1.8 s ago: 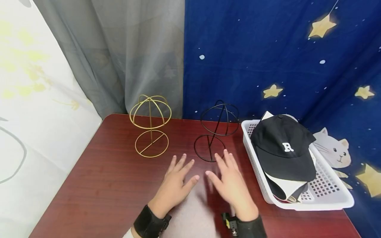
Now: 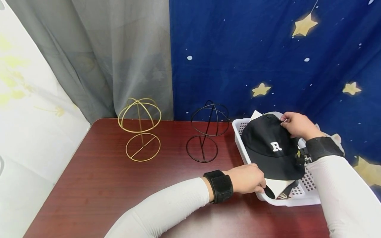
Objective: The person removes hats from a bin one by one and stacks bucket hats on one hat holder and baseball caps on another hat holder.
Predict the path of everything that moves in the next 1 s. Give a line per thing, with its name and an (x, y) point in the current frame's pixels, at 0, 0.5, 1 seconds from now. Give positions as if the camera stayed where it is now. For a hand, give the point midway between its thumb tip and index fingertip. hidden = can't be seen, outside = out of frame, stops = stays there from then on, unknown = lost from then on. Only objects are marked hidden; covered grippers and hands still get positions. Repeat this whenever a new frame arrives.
black baseball cap with white R: (271, 145) (274, 134) (279, 124)
left hand: (265, 191) (264, 191) (262, 183)
right hand: (284, 123) (300, 110) (313, 100)

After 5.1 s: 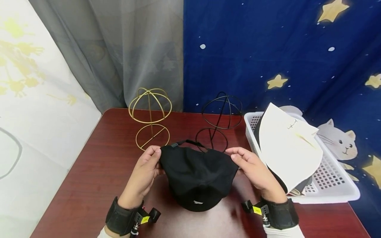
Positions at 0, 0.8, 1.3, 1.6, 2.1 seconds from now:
black baseball cap with white R: (199, 177) (198, 173) (191, 163) (165, 134) (147, 102)
left hand: (165, 152) (166, 152) (154, 142) (128, 111) (124, 70)
right hand: (231, 156) (233, 152) (227, 140) (208, 111) (185, 86)

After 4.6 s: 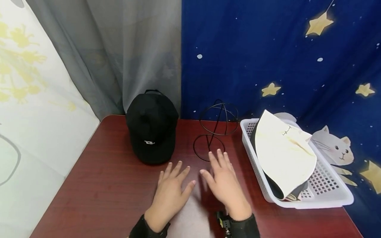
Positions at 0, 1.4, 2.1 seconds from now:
left hand: (196, 176) (276, 202) (277, 202)
right hand: (210, 161) (303, 138) (305, 124)

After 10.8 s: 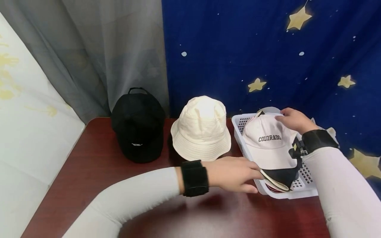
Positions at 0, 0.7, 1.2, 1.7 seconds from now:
left hand: (261, 185) (273, 195) (273, 195) unknown
right hand: (281, 114) (275, 123) (285, 118) unknown

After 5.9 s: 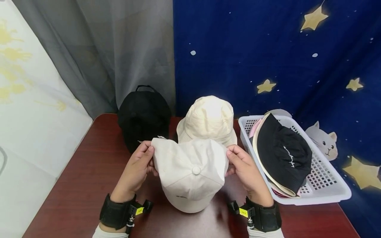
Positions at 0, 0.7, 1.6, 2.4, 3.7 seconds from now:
off-white COLORADO baseball cap: (191, 172) (194, 170) (189, 170) (140, 116) (143, 121)
left hand: (160, 148) (161, 150) (155, 150) (104, 89) (120, 107)
right hand: (228, 154) (233, 151) (228, 154) (185, 98) (174, 103)

